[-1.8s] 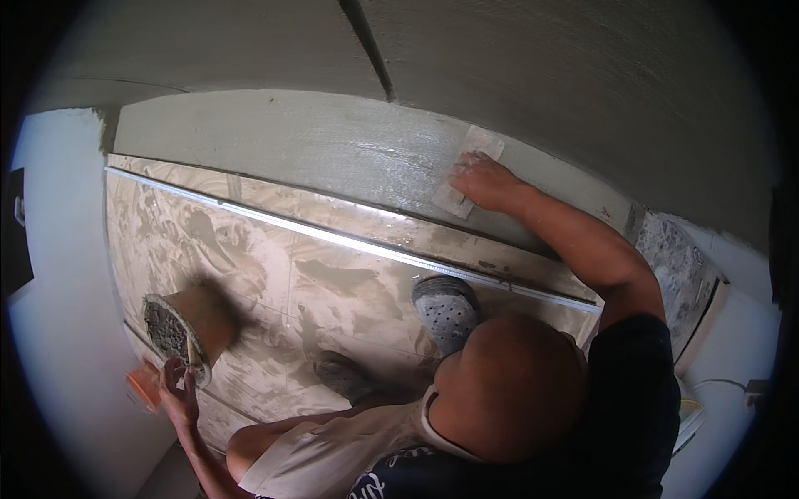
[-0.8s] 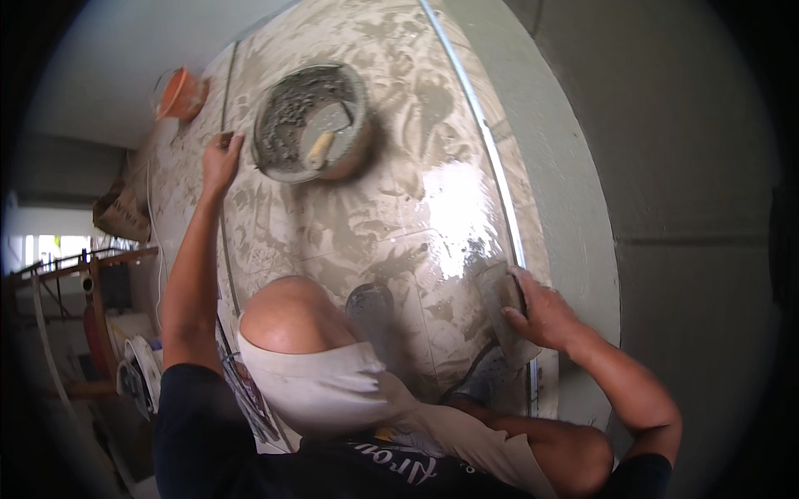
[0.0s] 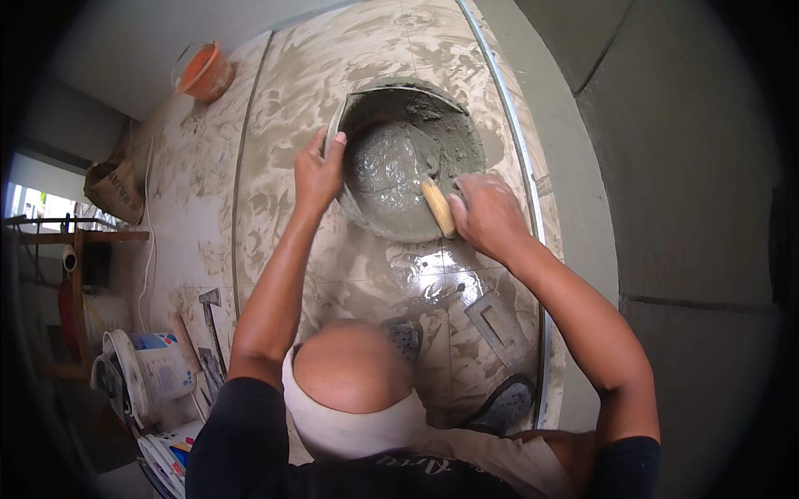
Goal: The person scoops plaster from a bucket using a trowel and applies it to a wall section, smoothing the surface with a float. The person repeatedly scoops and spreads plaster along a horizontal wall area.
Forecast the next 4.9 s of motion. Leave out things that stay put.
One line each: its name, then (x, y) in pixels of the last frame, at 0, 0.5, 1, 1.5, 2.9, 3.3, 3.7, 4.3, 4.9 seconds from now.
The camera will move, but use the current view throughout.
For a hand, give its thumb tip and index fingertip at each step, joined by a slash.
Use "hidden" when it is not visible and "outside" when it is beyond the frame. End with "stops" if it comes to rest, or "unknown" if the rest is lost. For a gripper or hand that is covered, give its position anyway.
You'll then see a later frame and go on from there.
rectangular plastering float: (497, 329) (497, 329) (497, 329) (497, 329) (497, 329) (497, 329) (495, 321) (591, 208) (577, 212)
trowel with wooden handle: (431, 193) (445, 188) (514, 233) (605, 244) (590, 364) (487, 216) (410, 178) stops
bucket of grey plaster: (407, 160) (433, 164) (435, 165) (462, 170) (458, 175) (471, 179) (441, 156) (344, 161) (334, 167)
left hand: (338, 134)/(329, 130) (367, 137)/(357, 129) (352, 136)/(338, 128) (379, 131)/(359, 121) (369, 130)/(348, 117) (388, 129)/(370, 119) (351, 113)/(333, 108) (269, 165)/(274, 165) (257, 169)/(260, 169)
right hand: (450, 200)/(462, 188) (447, 198)/(457, 201) (528, 255)/(521, 250) (596, 267)/(603, 258) (577, 386)/(580, 384) (530, 251)/(517, 230) (485, 336)/(498, 312) (602, 209)/(595, 198) (579, 206)/(575, 205)

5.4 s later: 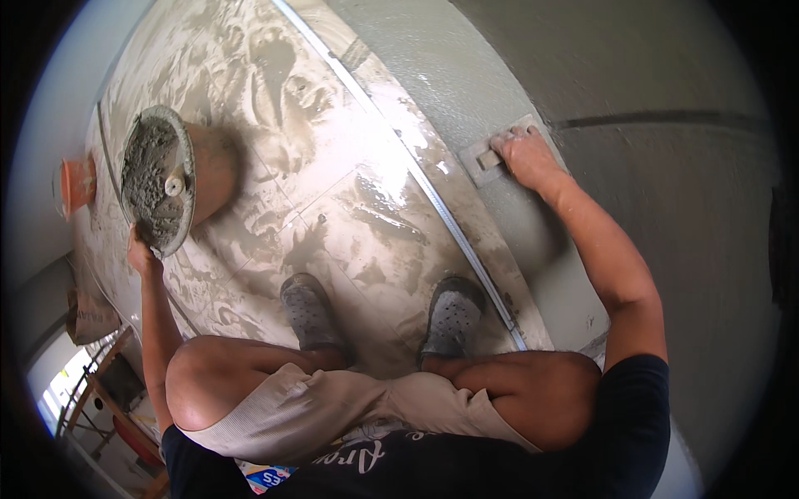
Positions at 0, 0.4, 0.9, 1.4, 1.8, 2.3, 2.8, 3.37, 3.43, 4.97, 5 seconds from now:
rectangular plastering float: (501, 152) (540, 218) (568, 282) (518, 182) (539, 147) (567, 210) (588, 291) (503, 246) (494, 250) (657, 176) (661, 179)
trowel with wooden handle: (175, 181) (175, 181) (175, 181) (175, 181) (175, 181) (175, 181) (175, 181) (175, 181) (175, 181) (201, 152) (197, 146)
bucket of grey plaster: (172, 180) (169, 173) (169, 171) (181, 173) (175, 172) (165, 174) (164, 170) (159, 167) (164, 162) (207, 160) (204, 155)
left hand: (131, 230)/(135, 223) (130, 223)/(138, 213) (131, 218)/(140, 209) (144, 218)/(152, 208) (139, 215)/(145, 206) (133, 219)/(138, 212) (134, 215)/(138, 210) (142, 203)/(144, 200) (143, 203)/(145, 200) (145, 167)/(160, 168) (143, 166)/(159, 167)
right hand: (506, 151)/(499, 147) (544, 226)/(537, 214) (575, 297)/(572, 283) (520, 193)/(530, 162) (549, 162)/(544, 133) (573, 229)/(573, 202) (591, 308)/(597, 286) (515, 276)/(532, 251) (499, 269)/(513, 241) (671, 134)/(664, 85) (675, 145)/(669, 99)

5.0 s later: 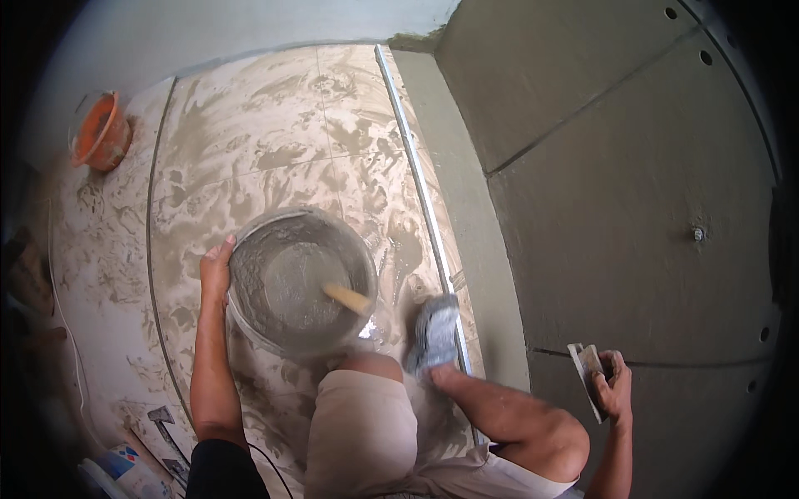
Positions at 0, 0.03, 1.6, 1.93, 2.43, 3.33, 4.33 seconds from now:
rectangular plastering float: (589, 380) (590, 380) (499, 128) (435, 105) (351, 101) (356, 108) (356, 108)
trowel with wooden handle: (337, 293) (335, 284) (253, 102) (266, 94) (289, 82) (324, 63) (343, 76)
bucket of grey plaster: (301, 283) (299, 276) (225, 124) (238, 107) (269, 82) (298, 42) (316, 44)
left hand: (228, 236)/(236, 246) (225, 234)/(233, 244) (174, 109)/(180, 136) (192, 81)/(199, 98) (236, 40)/(240, 54) (298, 9)/(281, 29) (315, 10)/(297, 26)
right hand: (598, 373)/(601, 356) (598, 374)/(600, 359) (500, 126)/(501, 120) (437, 103)/(442, 99) (356, 102)/(363, 98) (337, 61)/(338, 63) (351, 65)/(352, 72)

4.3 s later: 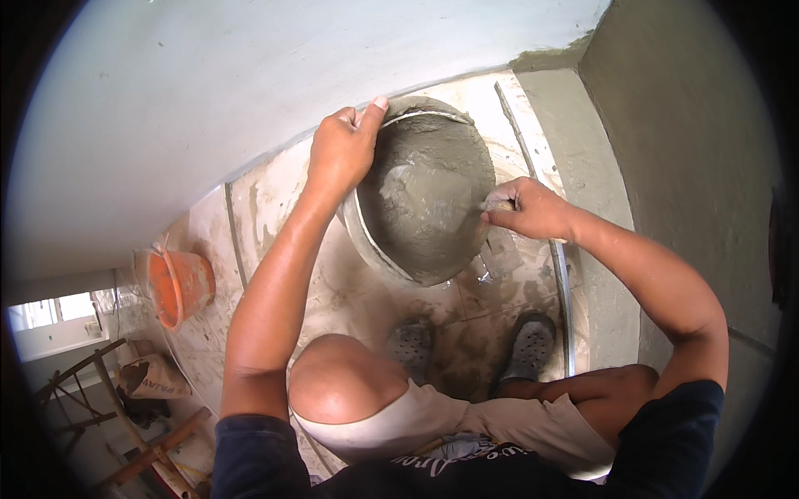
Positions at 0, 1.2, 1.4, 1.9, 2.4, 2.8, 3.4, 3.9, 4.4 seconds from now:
trowel with wooden handle: (474, 207) (604, 203) (618, 184) (599, 175) (600, 237) (605, 206) (614, 249) (614, 272) (425, 190)
bucket of grey plaster: (418, 191) (418, 189) (417, 189) (413, 190) (407, 189) (399, 189) stops
left hand: (383, 101)/(363, 143) (375, 91)/(360, 125) (378, 87)/(360, 121) (366, 91)/(341, 127) (360, 89)/(343, 124) (346, 93)/(326, 128) (350, 91)/(336, 122) (342, 94)/(334, 115) (354, 93)/(325, 125)
right hand: (490, 218)/(490, 218) (612, 234)/(613, 226) (617, 213)/(620, 210) (605, 190)/(608, 195) (603, 244)/(598, 261) (609, 213)/(606, 226) (618, 258)/(620, 264) (617, 283)/(615, 289) (499, 170)/(474, 183)

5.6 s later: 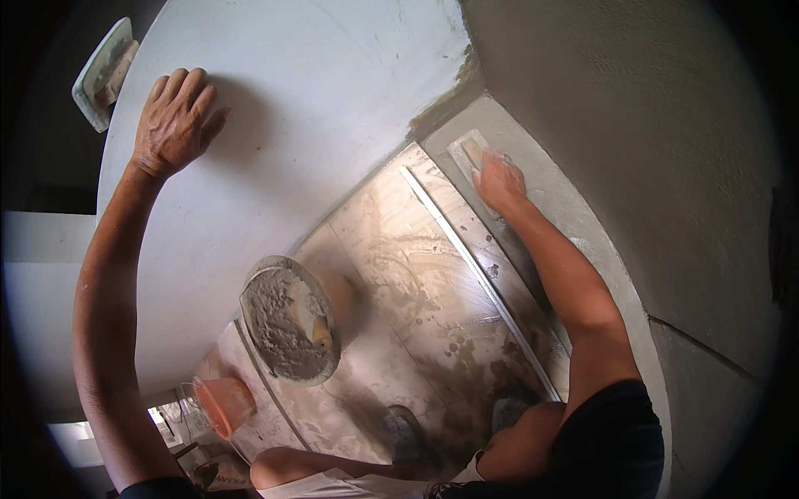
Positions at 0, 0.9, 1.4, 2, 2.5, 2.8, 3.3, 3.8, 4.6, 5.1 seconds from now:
rectangular plastering float: (478, 166) (466, 153) (468, 147) (491, 127) (495, 125) (499, 127) (496, 124) (485, 130) (474, 142) (530, 164)
left hand: (220, 108)/(205, 93) (200, 121)/(188, 97) (193, 123)/(182, 99) (191, 127)/(179, 101) (192, 127)/(180, 104) (191, 127)/(179, 105) (192, 129)/(178, 106) (191, 130)/(178, 106) (196, 127)/(181, 105) (188, 126)/(176, 105)
right hand: (476, 173)/(485, 159) (459, 163)/(468, 152) (466, 153)/(473, 146) (493, 136)/(499, 126) (504, 135)/(503, 124) (507, 136)/(508, 125) (504, 133)/(504, 123) (487, 137)/(491, 129) (480, 146)/(480, 138) (535, 178)/(537, 165)

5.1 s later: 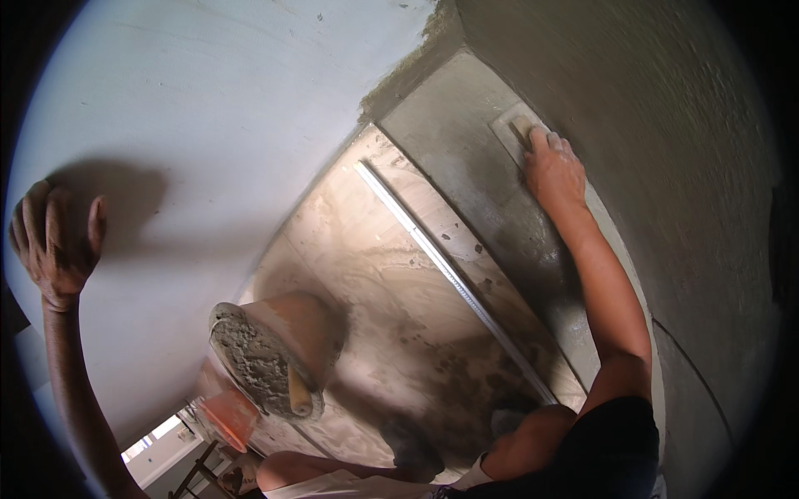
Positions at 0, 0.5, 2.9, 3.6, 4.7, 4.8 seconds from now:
rectangular plastering float: (527, 140) (458, 129) (552, 240) (498, 115) (620, 298) (621, 304)
right hand: (534, 158)/(536, 141) (474, 120)/(458, 104) (548, 246)/(538, 239) (501, 116)/(498, 99) (619, 295)/(627, 276) (620, 300)/(629, 280)

